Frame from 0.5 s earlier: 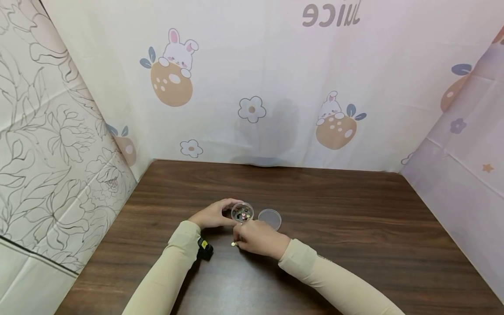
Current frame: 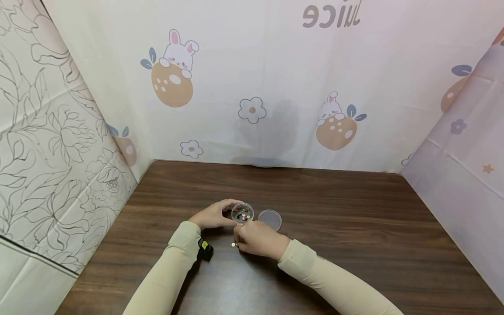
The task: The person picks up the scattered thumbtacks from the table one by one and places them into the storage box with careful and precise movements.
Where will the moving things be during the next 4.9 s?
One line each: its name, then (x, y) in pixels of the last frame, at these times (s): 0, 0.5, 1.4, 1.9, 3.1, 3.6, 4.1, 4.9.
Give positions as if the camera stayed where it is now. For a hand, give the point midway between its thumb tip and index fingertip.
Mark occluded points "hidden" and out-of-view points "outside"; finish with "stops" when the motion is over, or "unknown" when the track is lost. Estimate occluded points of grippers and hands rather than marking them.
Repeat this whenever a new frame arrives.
right hand: (246, 247) (247, 245) (245, 231) (250, 218) (244, 226) unknown

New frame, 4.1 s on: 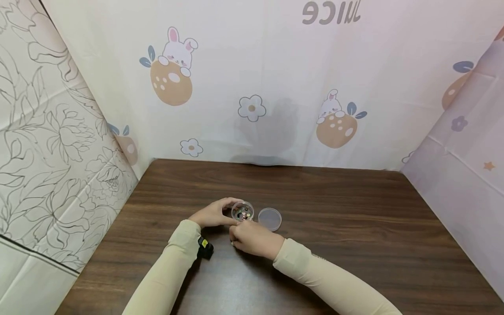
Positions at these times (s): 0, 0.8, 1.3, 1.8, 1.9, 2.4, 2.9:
right hand: (240, 244) (244, 246) (243, 245) (249, 221) (251, 217) (253, 212) (252, 209)

